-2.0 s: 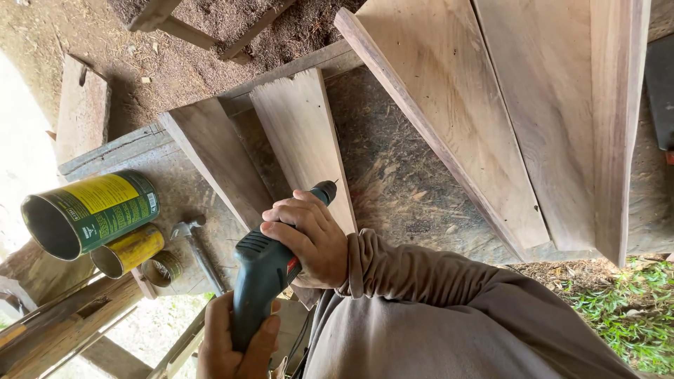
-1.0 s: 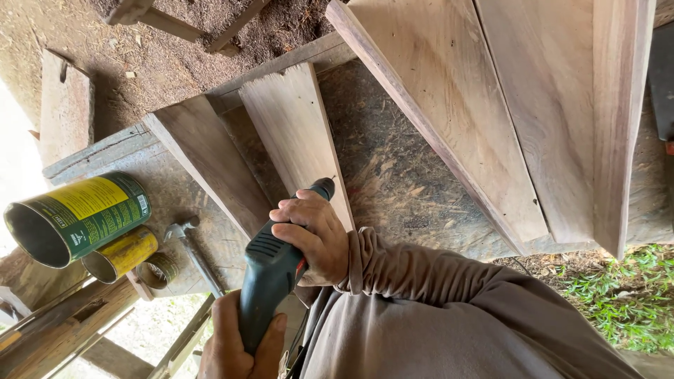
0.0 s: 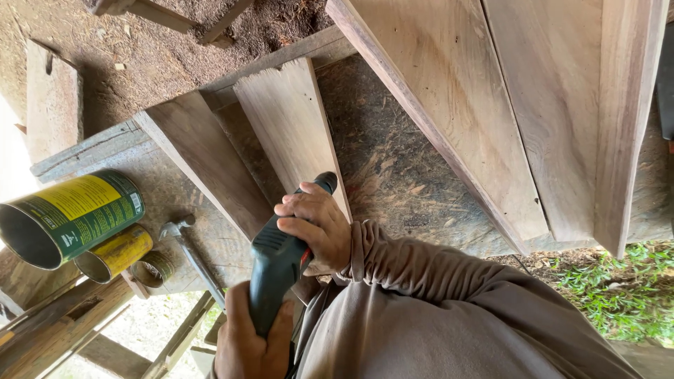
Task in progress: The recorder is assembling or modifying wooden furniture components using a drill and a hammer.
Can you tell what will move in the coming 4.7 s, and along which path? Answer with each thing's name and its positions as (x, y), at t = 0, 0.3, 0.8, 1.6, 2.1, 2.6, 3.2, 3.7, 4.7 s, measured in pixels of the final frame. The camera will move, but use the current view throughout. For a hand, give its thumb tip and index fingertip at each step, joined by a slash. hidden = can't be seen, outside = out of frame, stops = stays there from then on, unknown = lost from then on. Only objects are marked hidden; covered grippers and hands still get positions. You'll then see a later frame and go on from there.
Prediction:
teal electric drill: (280, 255) (277, 246) (251, 292) (234, 354) (241, 360) (246, 358) (255, 355) (260, 351) (247, 371)
tapered wooden board with drilled holes: (295, 143) (295, 143) (291, 171) (272, 174) stops
left hand: (287, 303)/(258, 282) (279, 303)/(256, 283) (262, 356)/(230, 328) outside/(228, 365) outside/(228, 365) outside/(231, 364) outside/(241, 364) outside/(247, 358) outside/(247, 372)
right hand: (277, 248)/(287, 221) (299, 206)/(267, 161) (256, 125)/(255, 123) (244, 331)/(235, 324) (246, 340)/(242, 332) (249, 337)/(247, 329) (257, 339)/(258, 326) (262, 342)/(264, 320) (253, 230)/(242, 222)

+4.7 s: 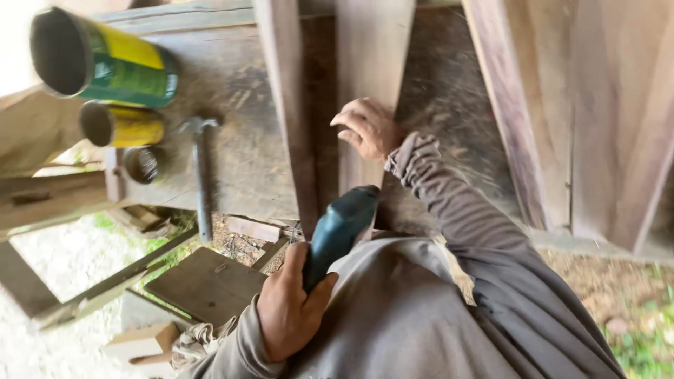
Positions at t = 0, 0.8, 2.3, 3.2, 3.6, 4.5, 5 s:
teal electric drill: (340, 227) (112, 214) (234, 125) (259, 132) stops
tapered wooden board with drilled holes: (369, 84) (369, 84) (369, 84) (369, 84) (369, 84) (369, 84) (409, 124)
tapered wooden board: (290, 105) (290, 105) (290, 105) (290, 105) (290, 105) (290, 105) (357, 99)
left hand: (331, 277)/(307, 255) (126, 264)/(129, 250) (236, 160)/(249, 155) (198, 165)/(202, 169) (137, 173)/(122, 175) (144, 163)/(133, 145) (369, 149)/(351, 129)
right hand: (342, 139)/(338, 126) (355, 178)/(354, 154) (403, 224)/(408, 219) (419, 206)/(426, 204) (426, 202)/(434, 197) (421, 224)/(438, 216) (406, 233)/(412, 205)

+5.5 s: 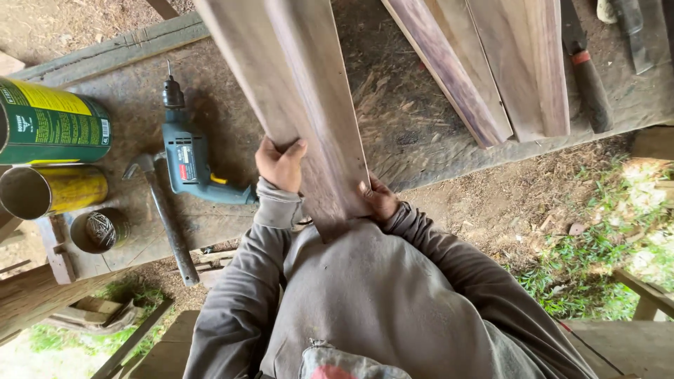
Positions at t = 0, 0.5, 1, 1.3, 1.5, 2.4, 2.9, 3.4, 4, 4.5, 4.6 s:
tapered wooden board with drilled holes: (324, 100) (354, 88) (351, 90) (343, 95) (333, 97) (298, 109) (308, 112) (302, 106) (317, 106) (305, 101) (296, 104)
tapered wooden board: (276, 100) (327, 88) (314, 96) (303, 104) (299, 105) (283, 116) (283, 112) (300, 119) (305, 123) (294, 127) (289, 133)
left hand: (302, 140)/(294, 129) (340, 122)/(333, 113) (322, 130)/(314, 113) (321, 137)/(312, 119) (326, 144)/(322, 128) (301, 149)/(321, 143) (326, 134)/(338, 149) (248, 75)/(228, 67) (230, 12)/(234, 27) (224, 73)/(237, 84) (214, 90)/(227, 101)
right hand: (362, 188)/(355, 170) (368, 181)/(356, 164) (365, 186)/(360, 158) (366, 191)/(363, 151) (371, 192)/(372, 148) (369, 204)/(377, 151) (378, 205)/(386, 141) (380, 210)/(384, 146) (383, 215)/(397, 153) (382, 191)/(389, 133) (387, 189)/(391, 131)

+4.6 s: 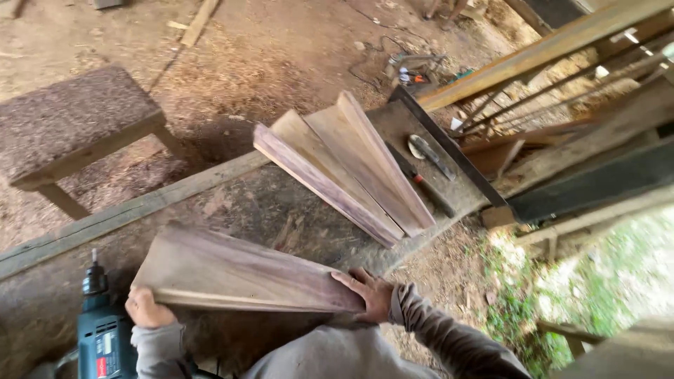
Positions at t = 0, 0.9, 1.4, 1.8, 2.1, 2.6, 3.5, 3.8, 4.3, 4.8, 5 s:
tapered wooden board with drilled holes: (242, 274) (258, 270) (265, 276) (266, 279) (268, 275) (274, 272) (286, 276) (289, 277) (286, 278) stops
left hand: (141, 287)/(155, 293) (146, 279)/(157, 299) (165, 289)/(170, 294) (177, 293)/(183, 289) (178, 297)/(180, 287) (146, 304)/(155, 287) (172, 300)/(179, 293) (183, 299)/(193, 303) (185, 302)/(194, 306) (183, 307)/(197, 302) (181, 310)/(195, 307)
right hand: (351, 320)/(334, 267) (285, 310)/(282, 242) (291, 312)/(279, 253) (297, 314)/(284, 257) (293, 312)/(281, 256) (296, 305)/(279, 244) (296, 312)/(289, 249) (295, 311)/(287, 251) stops

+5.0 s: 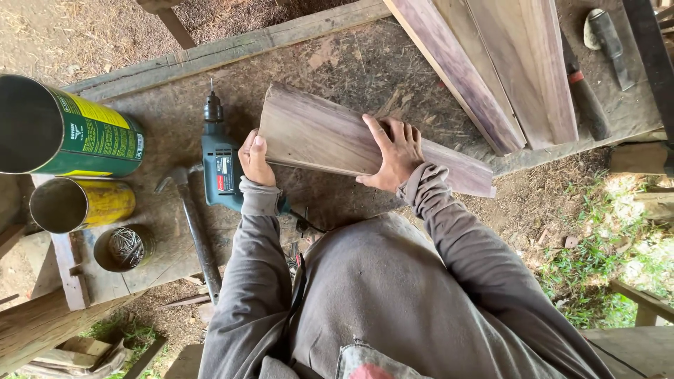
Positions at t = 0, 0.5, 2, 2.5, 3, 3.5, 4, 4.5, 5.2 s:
tapered wooden board with drilled holes: (358, 143) (348, 151) (358, 150) (332, 144) (337, 140) (352, 149) (356, 151) (353, 149) (350, 152)
left hand: (257, 137)/(269, 142) (248, 147)/(263, 138) (77, 8)/(78, 11) outside (149, 145)/(146, 145) (231, 156)/(229, 156) (277, 160)/(272, 158) (283, 164)/(278, 159) (259, 167)/(250, 139)
right hand: (360, 182)/(367, 115) (358, 182)/(357, 120) (365, 187)/(369, 121) (350, 177)/(345, 117) (355, 175)/(354, 113) (357, 187)/(359, 121) stops

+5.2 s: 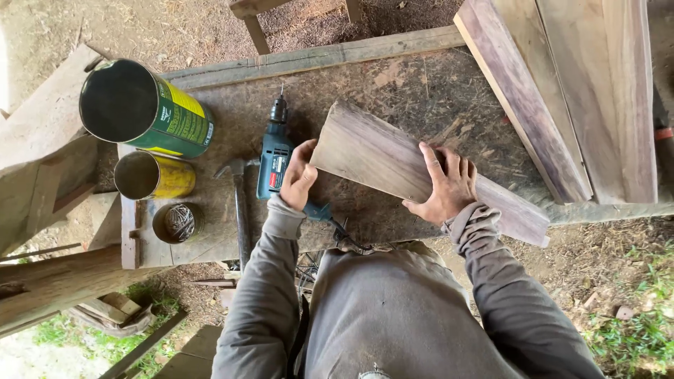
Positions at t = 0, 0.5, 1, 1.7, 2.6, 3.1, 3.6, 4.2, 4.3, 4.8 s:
claw hammer: (241, 211) (241, 211) (241, 211) (233, 200) (300, 215) (318, 212) (303, 201) (315, 200) (315, 215) (296, 208)
left hand: (320, 168)/(315, 140) (322, 151)/(326, 150) (324, 153)/(326, 152) (255, 203)/(227, 198) (271, 257)/(280, 223) (283, 245)/(303, 212) (283, 239)/(302, 201) (286, 248)/(300, 215) (282, 244)/(300, 212) (279, 250)/(298, 205)
right hand: (407, 206)/(424, 142) (371, 195)/(375, 122) (369, 193)/(364, 126) (366, 191)/(358, 127) (365, 193)/(359, 128) (363, 190)/(358, 125) (363, 190)/(357, 127) (361, 191)/(357, 128) (362, 192)/(356, 128) (360, 198)/(353, 134)

